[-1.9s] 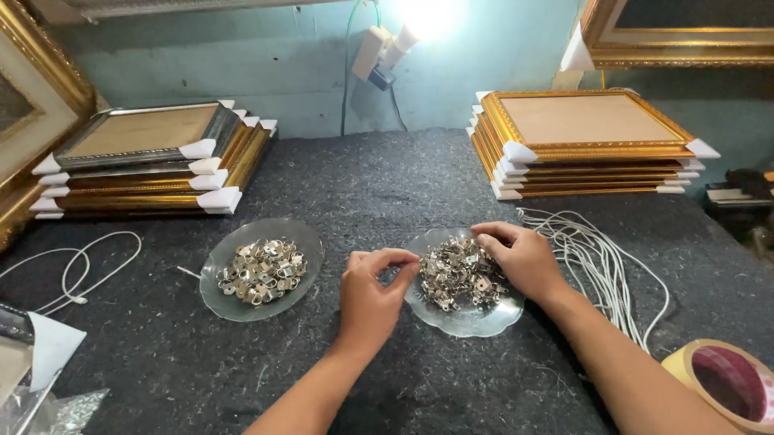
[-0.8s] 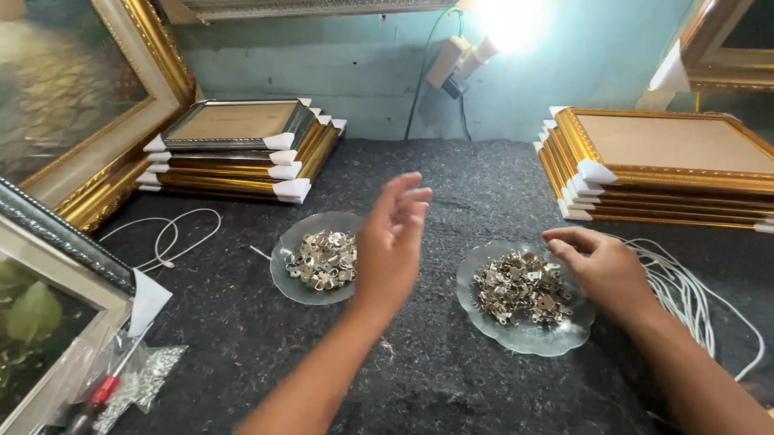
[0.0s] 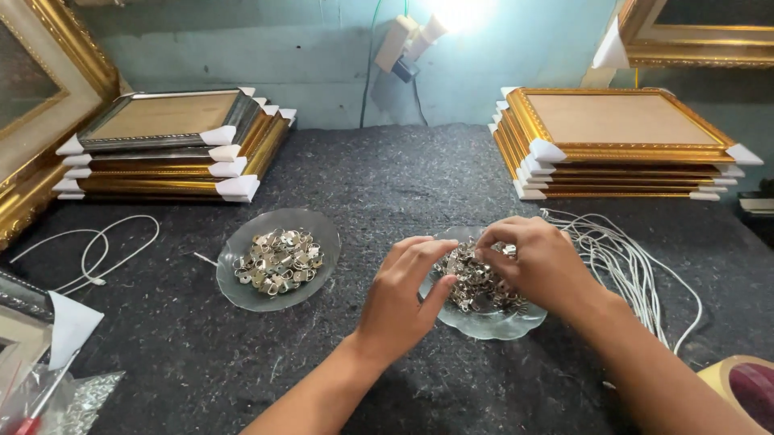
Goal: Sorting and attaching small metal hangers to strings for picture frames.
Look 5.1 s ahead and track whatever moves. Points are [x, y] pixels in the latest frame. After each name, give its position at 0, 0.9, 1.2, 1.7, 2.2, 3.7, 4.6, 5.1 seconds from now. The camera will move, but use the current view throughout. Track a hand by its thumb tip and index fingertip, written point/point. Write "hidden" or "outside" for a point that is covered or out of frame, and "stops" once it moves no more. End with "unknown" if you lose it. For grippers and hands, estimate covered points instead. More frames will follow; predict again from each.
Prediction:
left hand: [453, 277]/[454, 245] [448, 272]/[440, 262] stops
right hand: [477, 256]/[480, 253] [492, 272]/[484, 263] [463, 298]/[468, 285] [461, 302]/[458, 282] [499, 245]/[494, 242] [492, 267]/[492, 265] [485, 290]/[487, 287] [492, 294]/[494, 292]

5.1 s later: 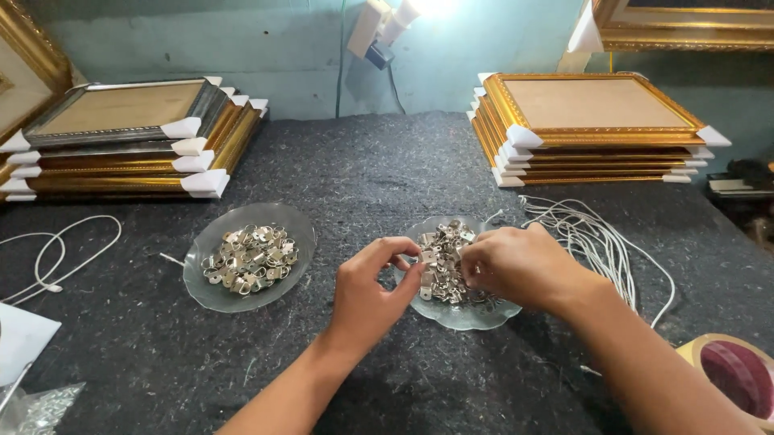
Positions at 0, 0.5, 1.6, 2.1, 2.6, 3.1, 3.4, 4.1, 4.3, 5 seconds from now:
small silver metal hanger: [427, 256] [427, 255] [426, 256] [417, 248] [418, 247] [412, 245] [414, 247] [412, 242] [415, 246] [432, 223]
left hand: [422, 265]/[420, 254] [422, 265]/[420, 254] [421, 264]/[420, 254] [415, 256]/[408, 245] [416, 256]/[406, 245] [414, 255]/[405, 241] [412, 252]/[398, 237] [407, 251]/[406, 242] [411, 253]/[411, 245] [423, 224]/[422, 223]
right hand: [471, 284]/[472, 282] [473, 275]/[474, 271] [468, 291]/[481, 290] [440, 239]/[434, 229] [434, 246]/[426, 235] [422, 261]/[416, 246] [428, 253]/[421, 246] [414, 269]/[416, 224] [420, 263]/[418, 240] [438, 216]/[432, 226]

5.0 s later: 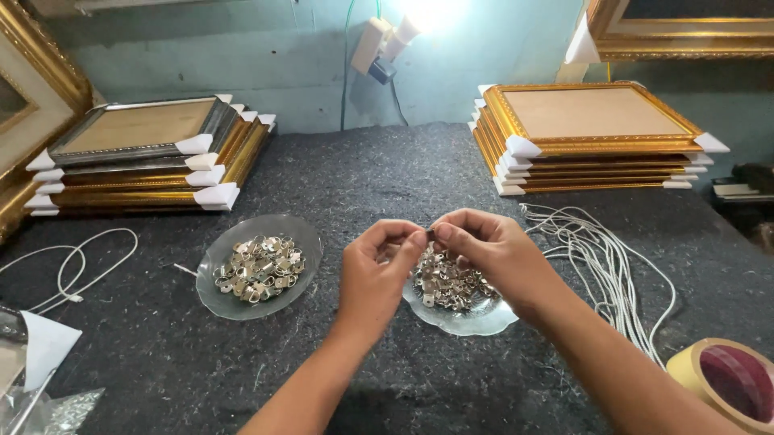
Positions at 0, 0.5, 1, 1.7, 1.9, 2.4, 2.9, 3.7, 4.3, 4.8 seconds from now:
small silver metal hanger: [431, 234] [486, 180] [486, 181] [480, 185] [478, 193] [467, 191] [472, 187] [467, 196] [338, 161] hidden
left hand: [421, 236]/[421, 235] [475, 182]/[479, 175] [479, 181]/[484, 182] [463, 188]/[467, 181] [470, 199]/[472, 180] [453, 196]/[444, 186] [463, 193]/[466, 187] [459, 192]/[461, 197] [333, 160]/[331, 168] [146, 143]/[173, 161]
right hand: [435, 228]/[430, 237] [495, 178]/[481, 181] [495, 180]/[480, 184] [495, 175]/[479, 181] [480, 189]/[484, 187] [470, 203]/[485, 182] [472, 197]/[477, 191] [480, 186]/[463, 192] [524, 157]/[500, 169] [523, 151]/[515, 160]

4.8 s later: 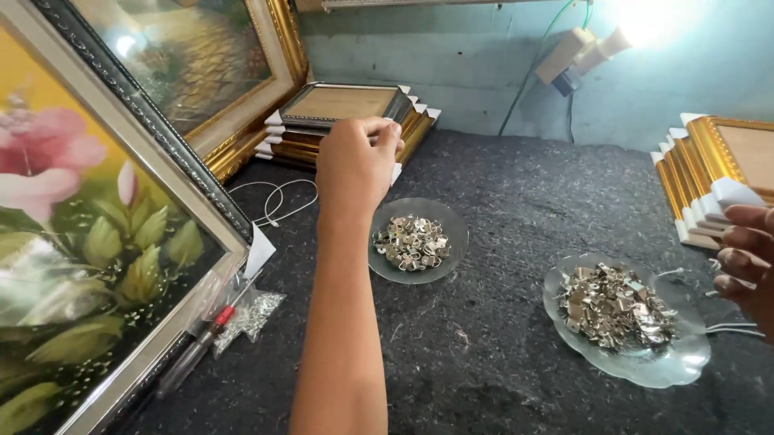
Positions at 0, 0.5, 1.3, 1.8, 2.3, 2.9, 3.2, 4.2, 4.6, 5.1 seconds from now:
small silver metal hanger: hidden hidden [617, 290] [666, 264] [676, 254] [641, 249] [633, 255] [631, 254] [639, 249] [642, 248]
left hand: [393, 125]/[401, 142] [491, 96]/[390, 39] [608, 292]/[615, 290] [659, 269]/[661, 263] [674, 248]/[674, 250] [628, 249]/[624, 250] [619, 252]/[629, 254] [611, 254]/[619, 253] [624, 246]/[636, 242] [627, 249]/[633, 237]
right hand: [753, 207]/[731, 214] [753, 217]/[716, 219] [619, 317]/[630, 309] [673, 268]/[670, 267] [680, 254]/[662, 251] [656, 324]/[646, 312] [659, 276]/[638, 276] [663, 307]/[664, 310] [662, 300]/[668, 304] [672, 269]/[676, 253]

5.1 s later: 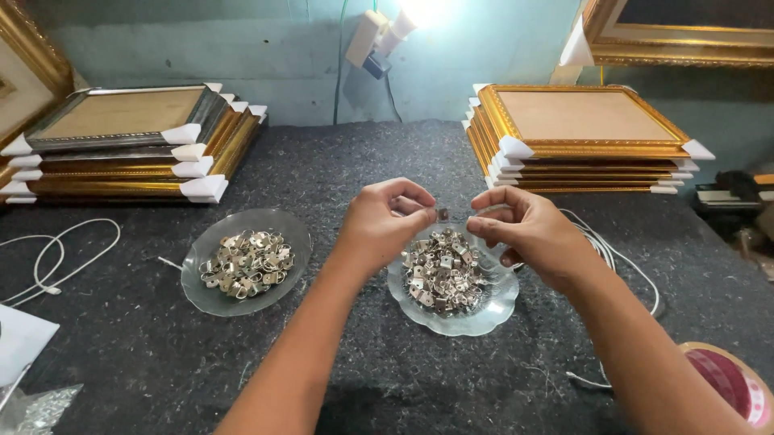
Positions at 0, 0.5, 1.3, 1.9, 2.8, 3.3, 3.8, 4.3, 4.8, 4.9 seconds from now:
small silver metal hanger: [441, 215] [452, 215] [448, 213] [452, 218] [472, 194] [465, 191] [464, 204] [473, 210] [469, 204] [467, 200]
left hand: [429, 220]/[434, 206] [439, 222]/[443, 209] [441, 211]/[441, 202] [445, 208]/[436, 197] [468, 205]/[464, 194] [455, 203]/[455, 199] [454, 211]/[455, 227] [465, 216]/[470, 237] [461, 206]/[464, 230] [459, 207]/[459, 228]
right hand: [468, 227]/[473, 210] [464, 218]/[465, 209] [470, 228]/[468, 214] [461, 229]/[459, 218] [468, 196]/[473, 196] [476, 184]/[471, 185] [467, 197]/[465, 203] [481, 205]/[474, 224] [476, 196]/[470, 214] [476, 195]/[465, 208]

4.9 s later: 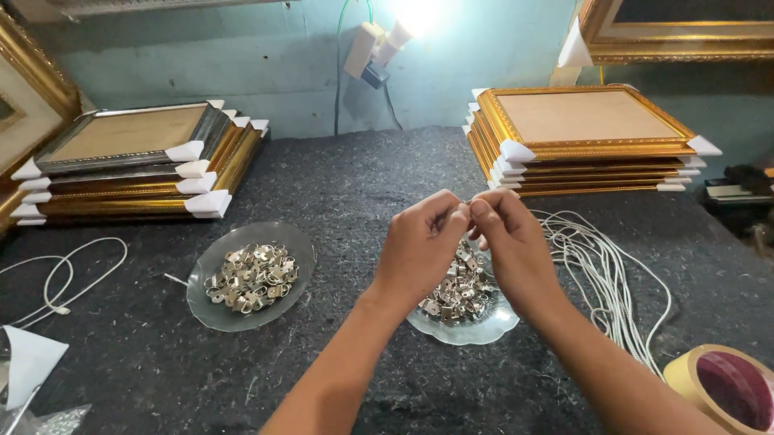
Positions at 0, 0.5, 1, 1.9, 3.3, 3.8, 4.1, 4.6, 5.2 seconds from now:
small silver metal hanger: [469, 208] [441, 239] [440, 237] [438, 237] [460, 215] [466, 215] [461, 219] [448, 213] [444, 243]
left hand: [461, 215]/[463, 236] [437, 241]/[440, 245] [437, 240]/[441, 247] [431, 238]/[438, 245] [455, 223]/[459, 229] [461, 218]/[461, 211] [458, 219]/[451, 214] [440, 220]/[438, 213] [432, 248]/[439, 246]
right hand: [478, 203]/[467, 215] [465, 245]/[455, 226] [466, 246]/[456, 226] [468, 245]/[460, 229] [461, 214]/[463, 208] [477, 207]/[460, 219] [472, 205]/[456, 216] [504, 249]/[501, 234] [499, 254]/[495, 244]

